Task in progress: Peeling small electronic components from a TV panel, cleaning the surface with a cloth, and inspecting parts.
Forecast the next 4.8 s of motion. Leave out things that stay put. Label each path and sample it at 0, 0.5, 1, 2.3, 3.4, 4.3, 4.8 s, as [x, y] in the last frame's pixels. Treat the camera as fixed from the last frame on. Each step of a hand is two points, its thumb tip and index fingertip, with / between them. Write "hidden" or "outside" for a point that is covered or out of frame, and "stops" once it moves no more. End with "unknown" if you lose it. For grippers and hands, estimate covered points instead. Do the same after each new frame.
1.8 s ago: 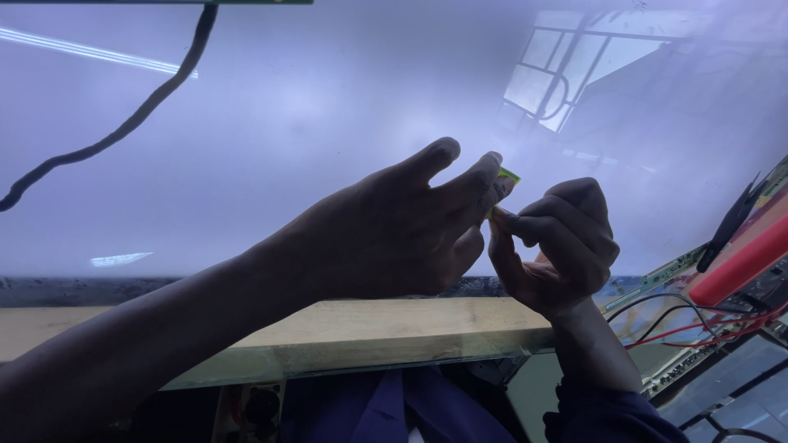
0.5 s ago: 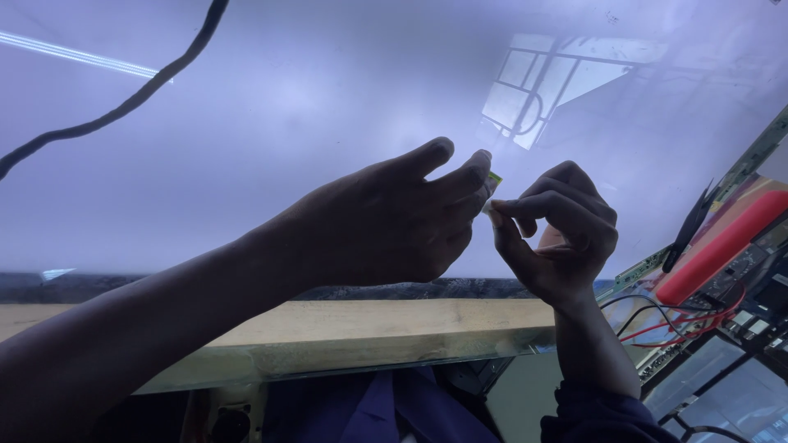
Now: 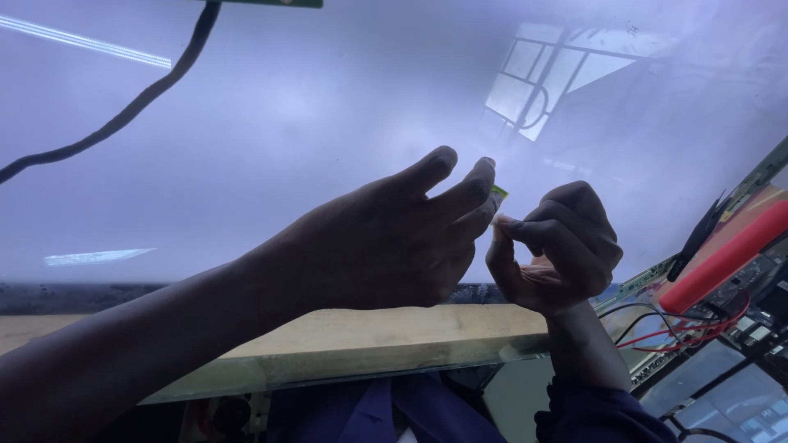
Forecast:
small white cleaning wad: [497, 220] [499, 220] [502, 212] [509, 201] [513, 215] [507, 217] [511, 204]
left hand: [465, 227]/[426, 233] [475, 232]/[448, 218] [478, 235]/[464, 213] [474, 236]/[446, 226] [488, 231]/[466, 223] [487, 230]/[474, 217] [491, 234]/[477, 214]
right hand: [504, 214]/[505, 236] [506, 218]/[508, 236] [508, 210]/[510, 229] [512, 197]/[517, 218] [521, 210]/[523, 230] [513, 211]/[516, 235] [518, 198]/[519, 221]

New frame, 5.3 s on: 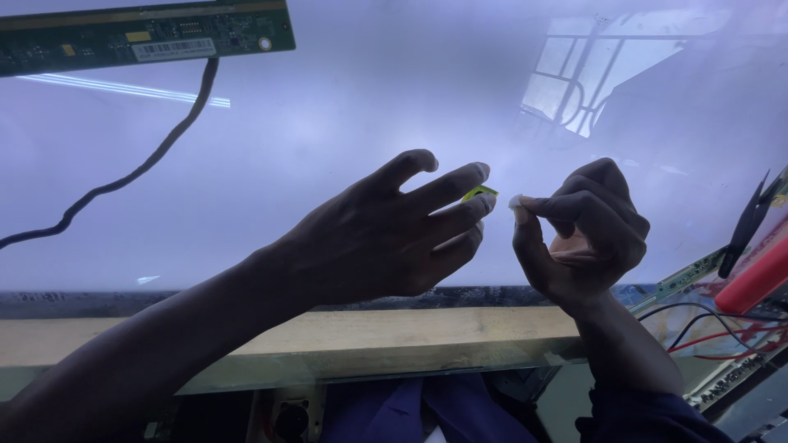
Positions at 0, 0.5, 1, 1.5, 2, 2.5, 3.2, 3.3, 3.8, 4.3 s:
small yellow-edged black chip module: [480, 197] [481, 213] [488, 216] [448, 214] [448, 211] [457, 209] hidden hidden hidden [467, 219]
small white cleaning wad: [516, 202] [518, 202] [526, 206] [498, 217] [484, 225] [479, 229] [485, 215] [476, 215] [478, 207] [476, 214]
left hand: [473, 212]/[456, 227] [470, 199]/[468, 190] [460, 209]/[456, 211] [458, 233]/[466, 237] [423, 236]/[389, 250] [429, 231]/[383, 250] [430, 230]/[394, 243] [435, 237]/[399, 241] [439, 235]/[398, 240] [438, 234]/[406, 242]
right hand: [521, 199]/[527, 213] [525, 197]/[529, 211] [531, 197]/[541, 215] [507, 209]/[510, 228] [492, 218]/[497, 241] [485, 223]/[493, 242] [494, 213]/[497, 229] [480, 211]/[488, 225] [481, 198]/[486, 216] [476, 204]/[493, 230]

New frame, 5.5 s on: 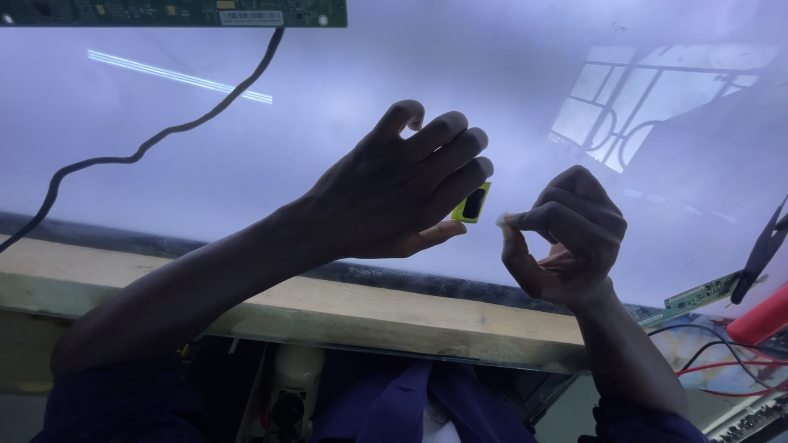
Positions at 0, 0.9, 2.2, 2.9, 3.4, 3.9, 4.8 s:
small yellow-edged black chip module: [472, 203] [463, 232] [446, 233] [455, 220] [461, 212] hidden hidden
small white cleaning wad: [502, 221] [522, 214] [504, 240] [503, 258] [496, 234] hidden hidden
left hand: [466, 223]/[468, 164] [460, 199]/[483, 223] [500, 250]/[485, 236] [496, 252]/[490, 251] [441, 223]/[428, 223] [418, 214]/[369, 249] [430, 217]/[371, 246]
right hand: [512, 218]/[514, 233] [525, 209]/[529, 213] [511, 242]/[513, 236] [504, 260]/[509, 251] [492, 232]/[507, 239] [465, 244]/[479, 263] [465, 246]/[490, 267]

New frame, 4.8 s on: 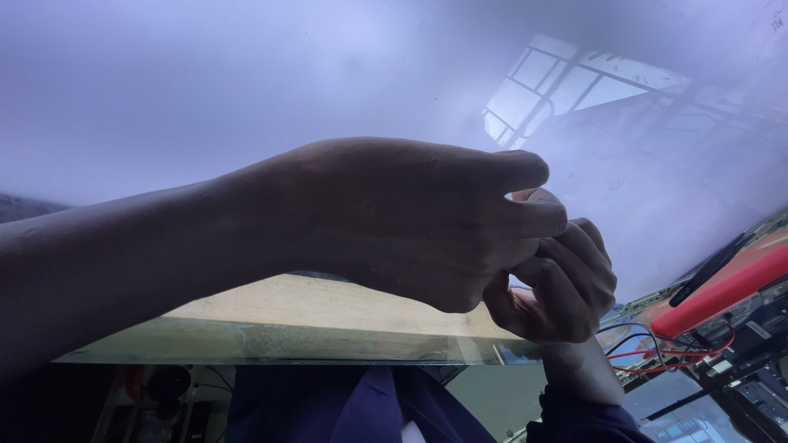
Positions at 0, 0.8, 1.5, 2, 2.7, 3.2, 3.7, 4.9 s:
left hand: [485, 218]/[396, 248] [484, 222]/[408, 239] [486, 222]/[396, 258] [488, 217]/[399, 254] [494, 215]/[404, 242] [478, 212]/[405, 239] [485, 219]/[414, 232] [486, 213]/[449, 217]
right hand: [502, 253]/[524, 280] [517, 251]/[527, 255] [501, 245]/[518, 269] [506, 258]/[524, 280] [503, 245]/[519, 272] [513, 252]/[517, 263] [510, 252]/[523, 281] [533, 237]/[534, 254]

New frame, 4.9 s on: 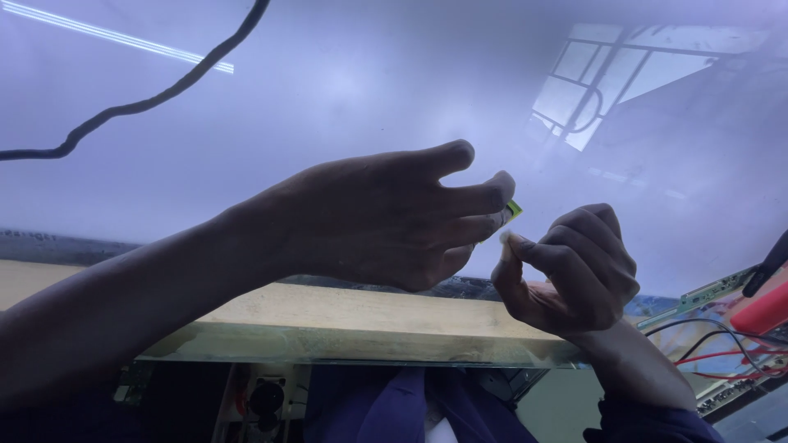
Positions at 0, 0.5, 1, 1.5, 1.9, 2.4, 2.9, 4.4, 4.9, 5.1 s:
small yellow-edged black chip module: [510, 212] [513, 211] [512, 209] [512, 208] hidden hidden hidden hidden [508, 223] [500, 230]
small white cleaning wad: [506, 237] [510, 232] [505, 234] [509, 230] [506, 227] [513, 220] [524, 219] hidden [539, 244] outside
left hand: [458, 217]/[428, 224] [472, 213]/[474, 205] [466, 215]/[455, 208] [464, 222]/[450, 212] [465, 223]/[463, 199] [457, 222]/[449, 210] [459, 224]/[475, 200] [453, 203]/[401, 237] [476, 241]/[464, 217] [448, 245]/[480, 241]
right hand: [516, 233]/[518, 249] [514, 227]/[518, 249] [513, 230]/[513, 248] [517, 224]/[517, 248] [508, 220]/[511, 239] [519, 220]/[521, 237] [532, 215]/[532, 237] [490, 232]/[502, 260] [543, 238]/[551, 254] outside

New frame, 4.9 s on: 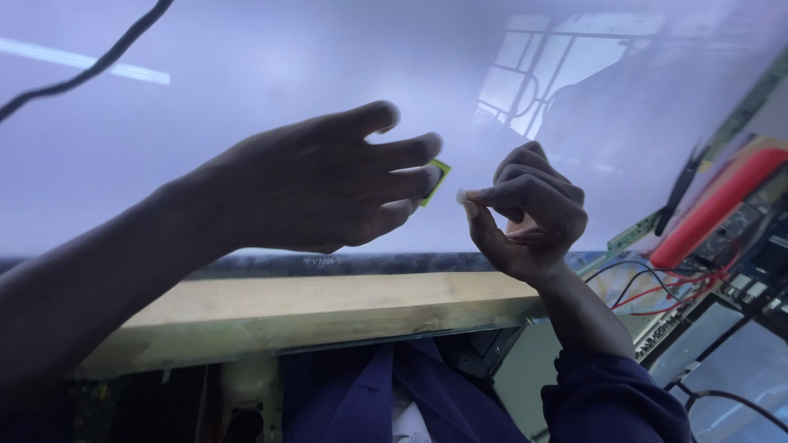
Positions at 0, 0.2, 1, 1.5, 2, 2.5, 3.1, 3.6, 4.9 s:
small yellow-edged black chip module: [433, 181] [427, 188] [420, 193] [426, 192] [419, 184] hidden hidden hidden hidden
small white cleaning wad: [463, 197] outside outside outside [416, 214] [434, 219] [434, 218] [443, 222] [441, 223]
left hand: [408, 200]/[395, 180] [384, 206]/[412, 200] [365, 207]/[408, 204] [380, 210]/[409, 206] [375, 191]/[344, 209] [395, 193]/[343, 229] [396, 184]/[347, 219] [392, 178]/[356, 219] [406, 197]/[365, 208]
right hand: [465, 192]/[474, 205] outside outside outside [422, 203]/[434, 223] [442, 210]/[449, 232] [444, 212]/[450, 227] [451, 213]/[456, 227] [444, 212]/[455, 232]

